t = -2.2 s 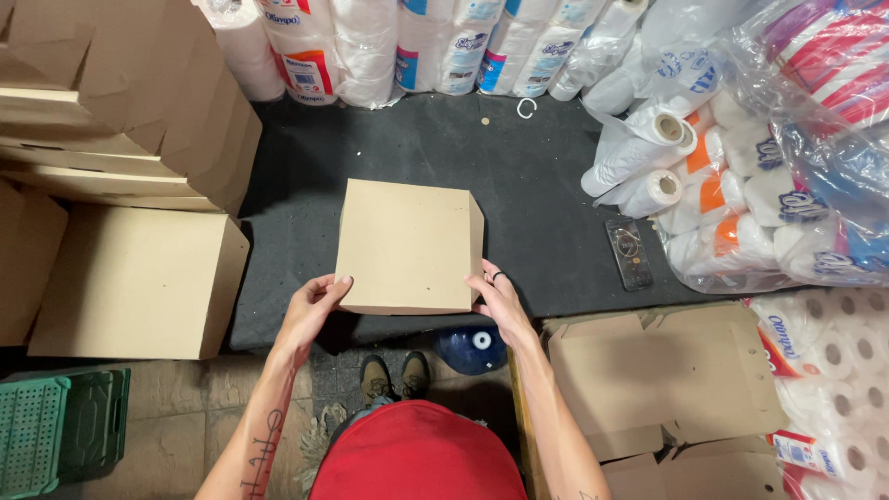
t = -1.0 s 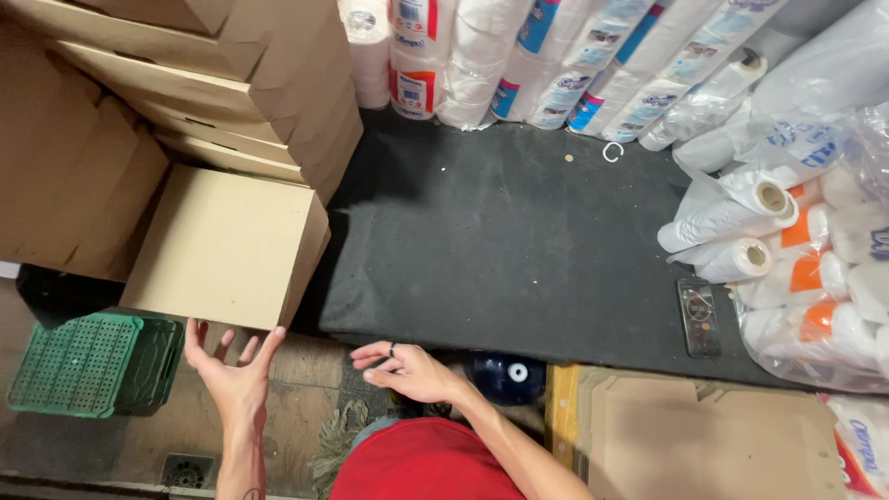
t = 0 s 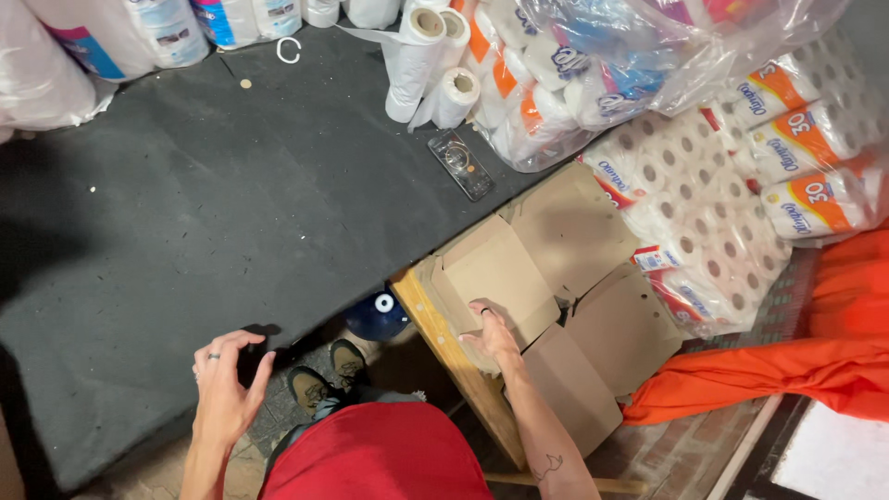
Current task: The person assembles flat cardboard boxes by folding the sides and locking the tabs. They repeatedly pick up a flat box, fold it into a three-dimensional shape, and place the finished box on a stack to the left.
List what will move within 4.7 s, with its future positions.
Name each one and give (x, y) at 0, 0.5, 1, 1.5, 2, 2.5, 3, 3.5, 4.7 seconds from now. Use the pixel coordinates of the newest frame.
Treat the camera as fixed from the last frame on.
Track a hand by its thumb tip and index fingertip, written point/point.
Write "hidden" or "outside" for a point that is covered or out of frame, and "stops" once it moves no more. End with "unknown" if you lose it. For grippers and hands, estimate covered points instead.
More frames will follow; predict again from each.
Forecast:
brown cardboard box: (535, 261) (546, 259) (624, 245) (442, 230) (127, 297) (224, 264) (231, 272) (234, 264) (223, 241)
left hand: (270, 358)/(260, 344) (269, 359)/(257, 348) (271, 358)/(259, 348) (267, 360)/(259, 352) (280, 389)/(276, 381) (307, 316)/(304, 296) (304, 291)/(295, 281) (313, 309)/(293, 291) (205, 352)/(192, 357)
right hand: (461, 337)/(470, 307) (497, 316)/(493, 328) (679, 273)/(678, 284) (435, 322)/(456, 312) (247, 364)/(215, 354) (367, 276)/(360, 267) (329, 276)/(320, 263) (329, 276)/(342, 275) (259, 306)/(283, 311)

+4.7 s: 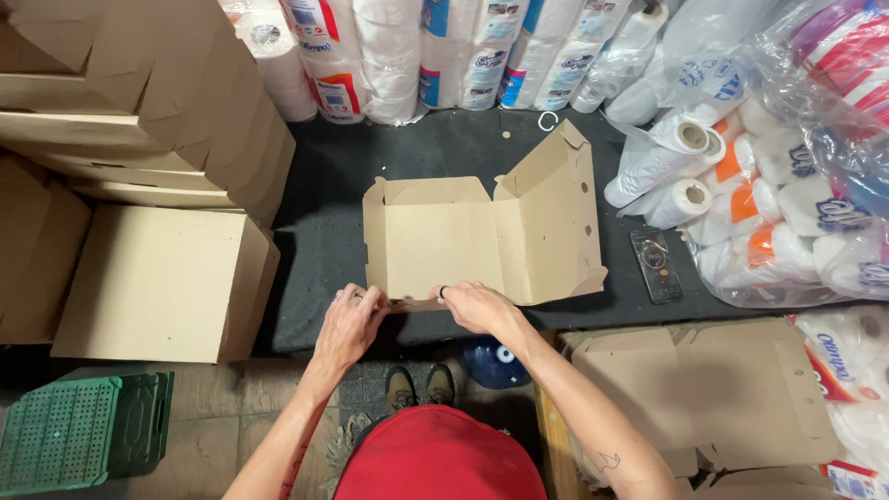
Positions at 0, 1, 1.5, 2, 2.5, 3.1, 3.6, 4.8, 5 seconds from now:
brown cardboard box: (486, 236) (503, 255) (509, 226) (493, 226) (489, 223) (491, 223) (494, 243) (424, 218) (423, 220)
left hand: (386, 311)/(378, 309) (410, 293)/(417, 283) (388, 330)/(390, 326) (371, 311)/(379, 307) (398, 298)/(399, 289) (399, 299)/(394, 284) (380, 282)/(410, 268) (477, 307)/(467, 302) (474, 307)/(466, 303)
right hand: (439, 297)/(450, 311) (515, 343)/(511, 344) (453, 300)/(458, 299) (428, 296)/(429, 298) (428, 291)/(430, 300) (432, 300)/(431, 300) (524, 322)/(526, 330) (511, 328)/(517, 336) (509, 324)/(516, 334)

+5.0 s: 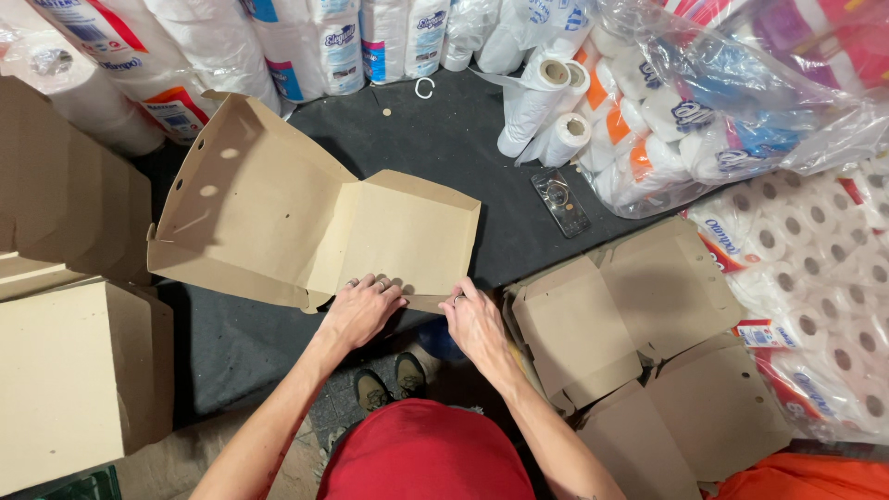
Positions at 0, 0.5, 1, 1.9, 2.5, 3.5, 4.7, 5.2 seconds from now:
brown cardboard box: (324, 229) (348, 239) (345, 241) (346, 242) (310, 224) (288, 209) stops
left hand: (403, 301)/(395, 299) (326, 340)/(329, 309) (316, 314)/(320, 314) (249, 351)/(256, 327) (358, 385)/(383, 333) (278, 380)/(290, 359) (276, 360)/(274, 355) (272, 364)/(279, 353)
right hand: (443, 306)/(453, 313) (473, 292)/(473, 286) (363, 307)/(374, 305) (363, 338)/(382, 320) (379, 210)/(376, 186) (383, 317)/(372, 301) (386, 321)/(375, 304) (393, 319)/(368, 279)

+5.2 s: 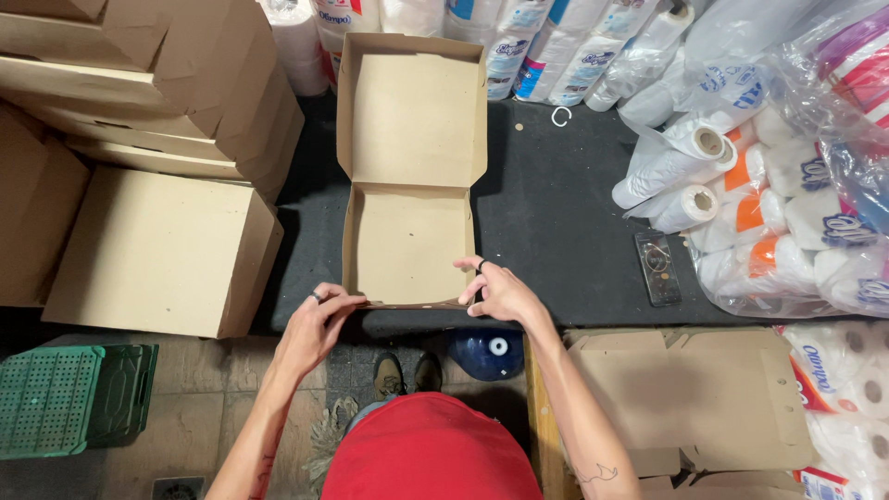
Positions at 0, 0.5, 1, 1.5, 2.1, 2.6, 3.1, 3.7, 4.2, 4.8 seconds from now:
brown cardboard box: (411, 181) (410, 179) (404, 246) (408, 247) (398, 257) (227, 269) (114, 244) (161, 244) stops
brown cardboard box: (683, 403) (683, 403) (683, 403) (683, 403) (683, 403) (683, 403) (683, 403) (683, 403) (712, 393) (716, 389)
left hand: (353, 307)/(362, 300) (346, 315)/(365, 311) (314, 295)/(335, 284) (349, 284)/(338, 288) (339, 293)/(327, 288) (137, 372)/(122, 389) (194, 321)/(106, 332) (400, 337)/(405, 336) (417, 322)/(414, 324) (417, 320)/(412, 322)
right hand: (471, 311)/(459, 266) (472, 194)/(480, 162) (499, 252)/(487, 244) (463, 285)/(482, 269) (452, 298)/(458, 287) (315, 337)/(330, 292) (312, 377)/(300, 360) (545, 395)/(571, 376) (578, 419)/(588, 412) (643, 430)/(636, 430)

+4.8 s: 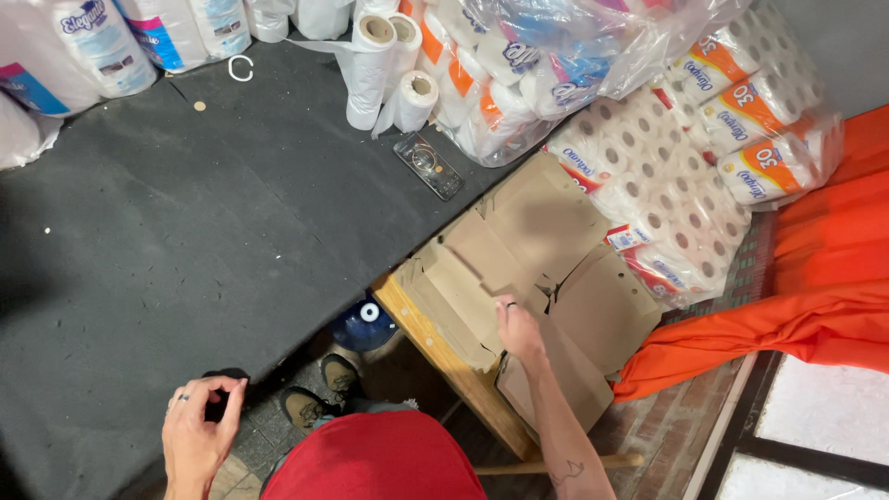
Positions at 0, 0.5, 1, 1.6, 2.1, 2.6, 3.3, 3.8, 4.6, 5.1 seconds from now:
brown cardboard box: (514, 250) (603, 200) (165, 225) (147, 297) (156, 294) (164, 298) (167, 286) (151, 295) (104, 307) (91, 315)
left hand: (241, 386)/(237, 391) (239, 383)/(236, 389) (256, 386)/(236, 375) (132, 446)/(95, 467) (277, 345)/(266, 329) (281, 320)/(272, 315) (280, 367)/(248, 347) (156, 430)/(154, 418) (164, 387)/(160, 391) (183, 382)/(168, 379)
right hand: (500, 305)/(497, 307) (660, 250)/(659, 243) (285, 286)/(280, 235) (308, 354)/(285, 300) (324, 290)/(325, 288) (305, 303)/(291, 288) (318, 281)/(322, 287) (254, 370)/(222, 356) (214, 348)/(232, 353) (236, 352)/(246, 355)

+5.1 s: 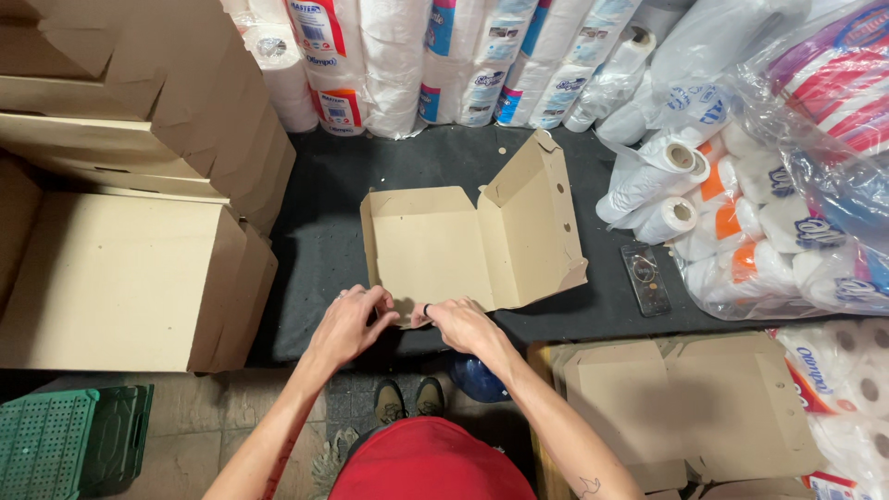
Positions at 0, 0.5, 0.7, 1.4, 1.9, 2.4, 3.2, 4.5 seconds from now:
brown cardboard box: (479, 243) (484, 273) (486, 264) (436, 246) (433, 253) (434, 252) (427, 242) (397, 215)
left hand: (392, 318)/(387, 309) (390, 310)/(415, 297) (431, 323)/(430, 306) (461, 325)/(452, 317) (399, 329)/(405, 308) (396, 309)/(401, 304) (357, 327)/(374, 308) (401, 334)/(402, 331)
right hand: (434, 322)/(436, 329) (530, 350)/(529, 363) (554, 336)/(545, 333) (518, 348)/(516, 342) (546, 342)/(542, 331) (441, 333)/(440, 316) (418, 316)/(428, 322) (456, 341)/(453, 330)

